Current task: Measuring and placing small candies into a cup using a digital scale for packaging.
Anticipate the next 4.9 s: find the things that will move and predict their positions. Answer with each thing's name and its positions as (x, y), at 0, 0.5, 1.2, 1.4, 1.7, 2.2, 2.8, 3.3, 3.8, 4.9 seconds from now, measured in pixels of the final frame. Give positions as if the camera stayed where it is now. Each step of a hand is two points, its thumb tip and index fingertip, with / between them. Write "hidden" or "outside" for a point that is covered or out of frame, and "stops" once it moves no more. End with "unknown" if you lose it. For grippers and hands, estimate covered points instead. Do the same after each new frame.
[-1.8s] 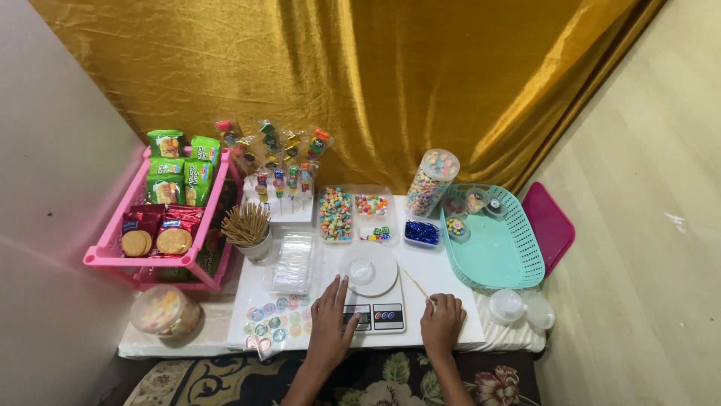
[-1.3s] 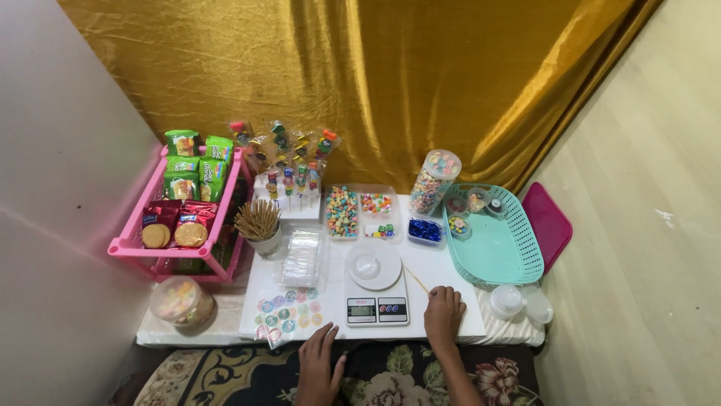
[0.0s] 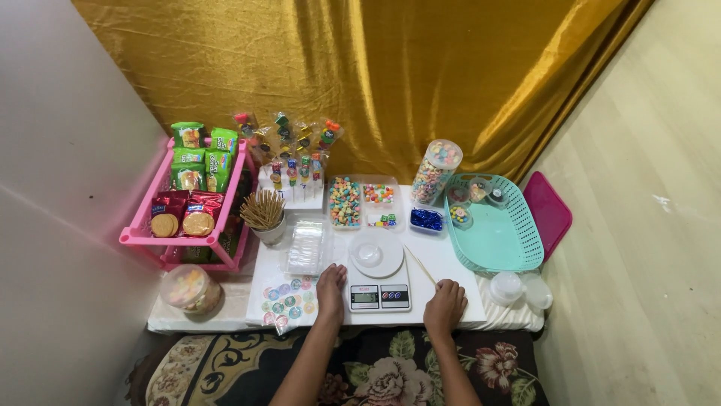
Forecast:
pair of thin wooden sticks: (421, 266) (420, 266) (426, 266) (425, 265) (431, 268) (441, 264) (439, 266) (438, 265) (421, 274) (451, 297)
left hand: (332, 270)/(338, 264) (349, 260)/(346, 244) (364, 273)/(347, 241) stops
right hand: (437, 289)/(437, 288) (437, 290)/(437, 287) (438, 288)/(439, 285) (437, 291)/(436, 278) (438, 290)/(429, 285) (442, 265)/(436, 260) (434, 269)/(429, 268) (440, 260)/(433, 260) (423, 268)/(411, 269) (433, 319)/(428, 315)

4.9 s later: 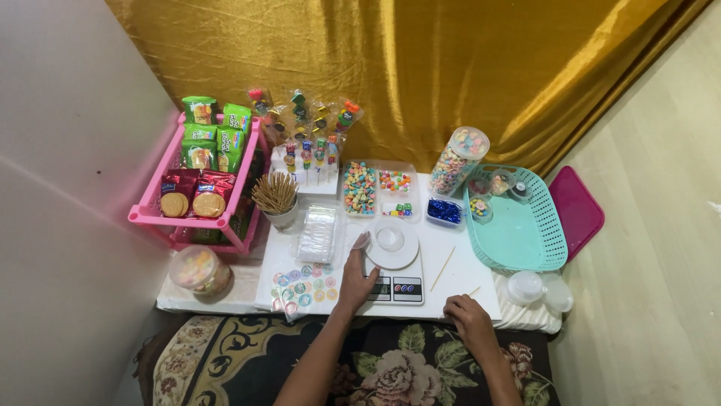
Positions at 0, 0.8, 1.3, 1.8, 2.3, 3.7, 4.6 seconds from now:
pair of thin wooden sticks: (470, 294) (454, 271) (455, 260) (461, 269) (458, 263) (416, 194) (414, 192)
right hand: (450, 316)/(445, 312) (440, 277)/(437, 278) (458, 257)/(452, 254) (469, 270)/(456, 264) (460, 260)/(451, 261) (413, 193)/(408, 191) (417, 192)/(411, 187)

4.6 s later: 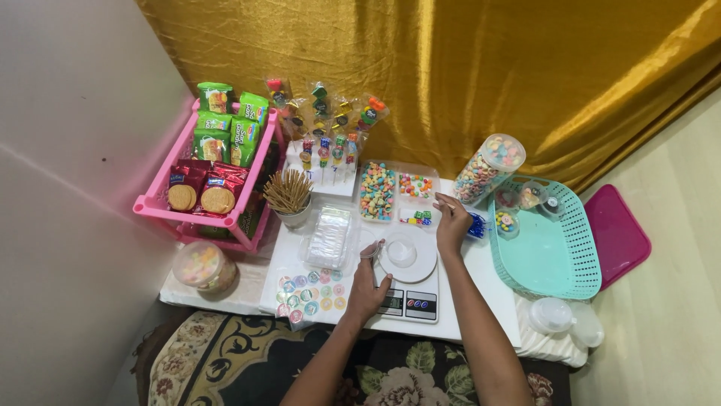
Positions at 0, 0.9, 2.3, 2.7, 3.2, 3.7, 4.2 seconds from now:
pair of thin wooden sticks: (438, 201) (445, 200) (438, 192) (445, 223) (432, 245) (435, 187) (437, 184)
right hand: (441, 201)/(435, 194) (446, 200)/(438, 196) (439, 192)/(433, 186) (448, 220)/(437, 217) (439, 244)/(425, 245) (440, 186)/(432, 183) (442, 190)/(437, 182)

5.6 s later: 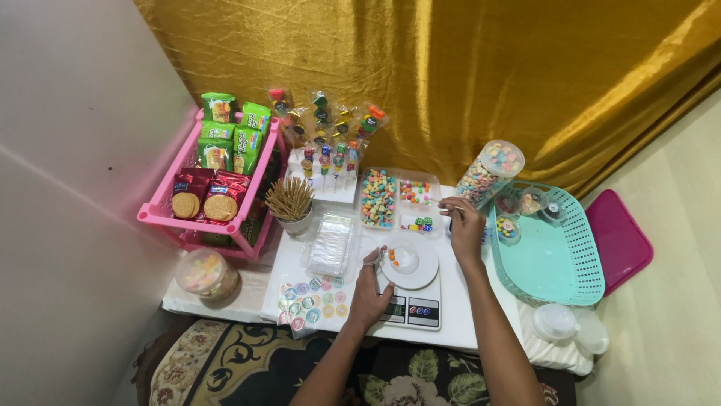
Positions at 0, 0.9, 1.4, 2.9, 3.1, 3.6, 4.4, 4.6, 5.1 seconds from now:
pair of thin wooden sticks: (444, 204) (440, 196) (437, 195) (439, 197) (442, 205) (433, 265) (451, 225) (442, 201) (434, 192)
right hand: (449, 201)/(440, 205) (444, 197)/(437, 193) (442, 195)/(434, 192) (443, 197)/(436, 195) (451, 207)/(441, 204) (438, 266)/(427, 263) (458, 225)/(448, 223) (446, 199)/(439, 200) (438, 191)/(432, 190)

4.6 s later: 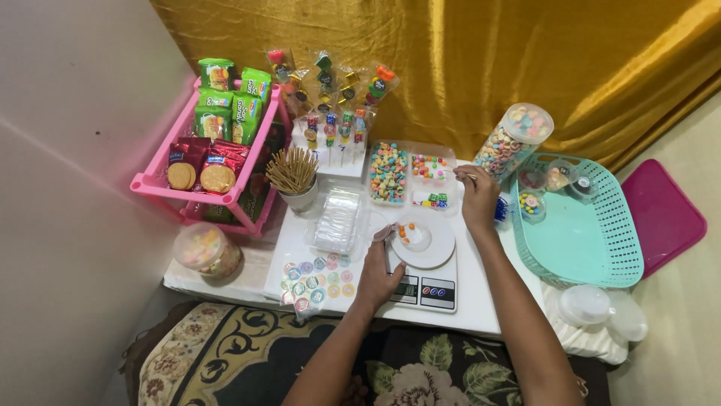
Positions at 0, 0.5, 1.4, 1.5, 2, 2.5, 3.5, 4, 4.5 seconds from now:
pair of thin wooden sticks: (456, 173) (447, 164) (451, 164) (451, 162) (449, 165) (447, 162) (429, 230) (447, 169) (443, 170)
right hand: (460, 170)/(453, 172) (452, 163)/(445, 162) (455, 164)/(448, 163) (457, 163)/(450, 163) (452, 165)/(445, 162) (451, 163)/(444, 159) (431, 227)/(422, 230) (453, 172)/(445, 169) (447, 170)/(439, 170)

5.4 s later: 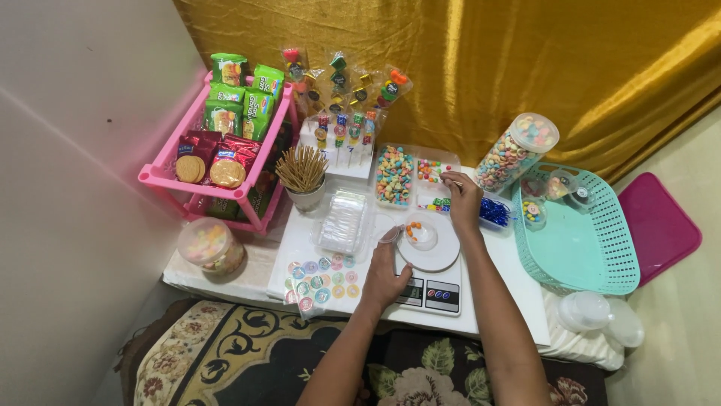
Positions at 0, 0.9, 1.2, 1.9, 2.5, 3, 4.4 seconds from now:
pair of thin wooden sticks: (445, 177) (447, 227) (459, 203) (447, 168) (457, 194) (435, 220) (457, 169)
right hand: (449, 178)/(440, 175) (449, 223)/(440, 228) (460, 196)/(449, 204) (446, 167)/(438, 167) (466, 186)/(453, 194) (433, 214)/(429, 223) (459, 167)/(448, 167)

